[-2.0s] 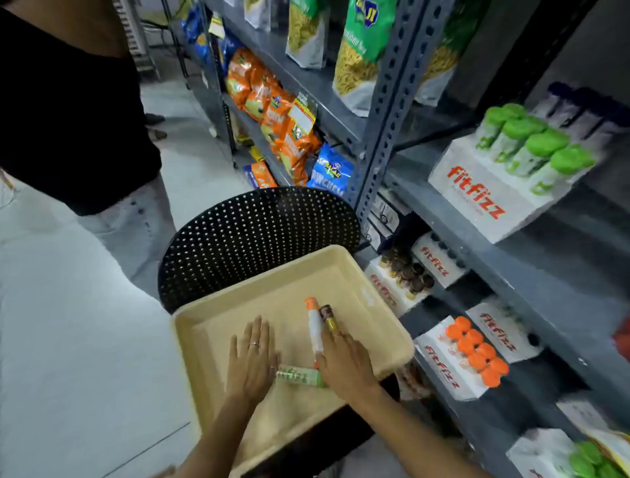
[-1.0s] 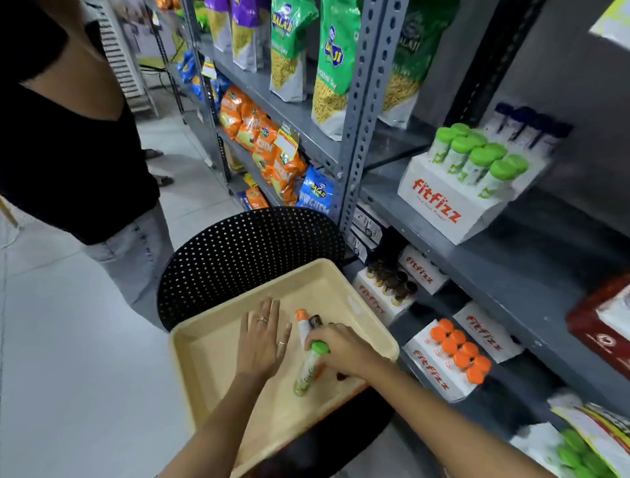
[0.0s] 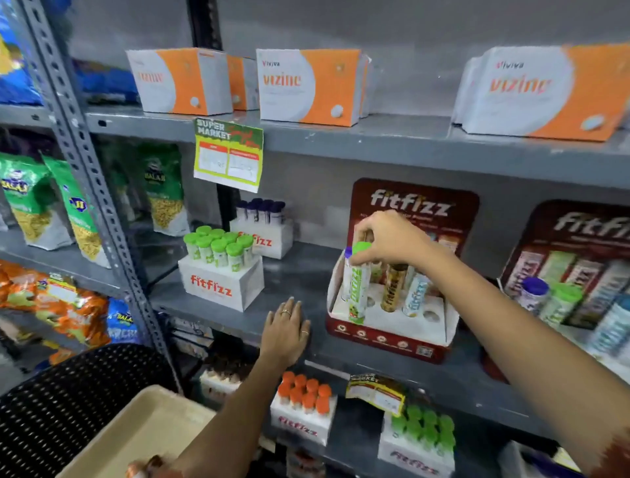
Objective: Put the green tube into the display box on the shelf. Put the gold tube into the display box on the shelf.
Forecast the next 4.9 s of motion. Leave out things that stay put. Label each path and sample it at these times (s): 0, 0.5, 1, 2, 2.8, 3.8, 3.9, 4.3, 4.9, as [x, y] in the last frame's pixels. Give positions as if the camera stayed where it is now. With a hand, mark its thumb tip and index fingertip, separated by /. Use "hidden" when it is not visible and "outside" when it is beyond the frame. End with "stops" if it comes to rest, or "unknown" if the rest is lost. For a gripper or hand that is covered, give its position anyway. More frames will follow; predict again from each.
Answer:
green-capped fitfizz tube: [359, 282] [371, 271] [370, 277] stops
gold fitfizz tube: outside outside outside outside [177, 476] [349, 299] [380, 298] [527, 311] [603, 318]
left hand: [307, 316]/[297, 297] [323, 323]/[310, 303] [325, 324]/[311, 302] outside outside [318, 347]/[314, 325] [352, 348]/[347, 324] [472, 378]/[462, 360] [495, 382]/[480, 349]
right hand: [349, 263]/[360, 256] [364, 256]/[367, 237] [370, 270]/[368, 249] [194, 438]/[183, 437] outside/[199, 469] [337, 281]/[352, 268] [374, 278]/[384, 264] [542, 288]/[537, 276] [590, 289]/[576, 273]

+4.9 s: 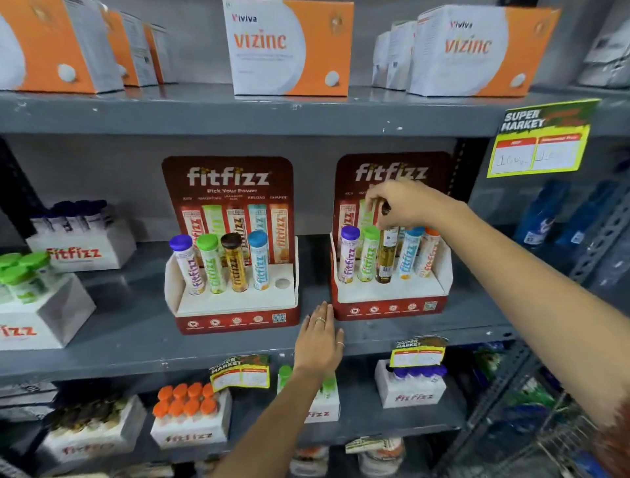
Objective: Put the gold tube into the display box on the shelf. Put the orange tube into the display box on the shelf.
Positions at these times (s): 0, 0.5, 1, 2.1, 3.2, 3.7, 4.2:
orange-capped white tube: outside outside outside outside outside outside [67, 399]
left hand: [340, 324]/[327, 299] [348, 319]/[325, 298] [344, 327]/[326, 299] [183, 435]/[187, 403] outside outside [43, 455]/[35, 442]
right hand: [379, 226]/[369, 215] [403, 230]/[371, 212] [399, 238]/[365, 196] [199, 314]/[185, 312] outside outside [52, 378]/[51, 364]

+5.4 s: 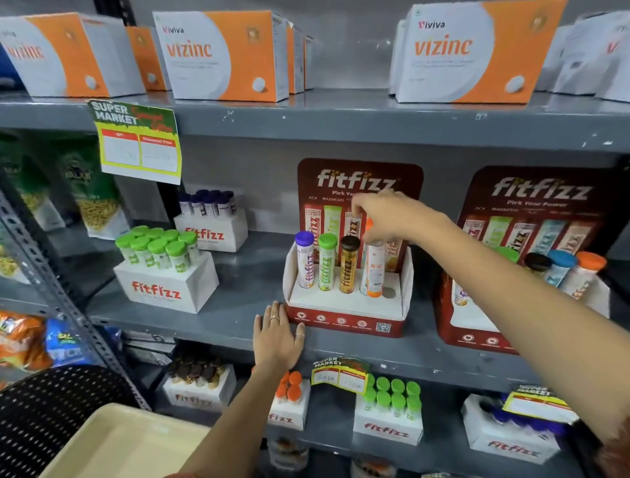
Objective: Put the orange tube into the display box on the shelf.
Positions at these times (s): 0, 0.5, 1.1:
orange-capped white tube: [375, 260] [389, 266] [389, 270]
right hand: [369, 239]/[360, 223] [397, 250]/[369, 221] [398, 255]/[374, 224]

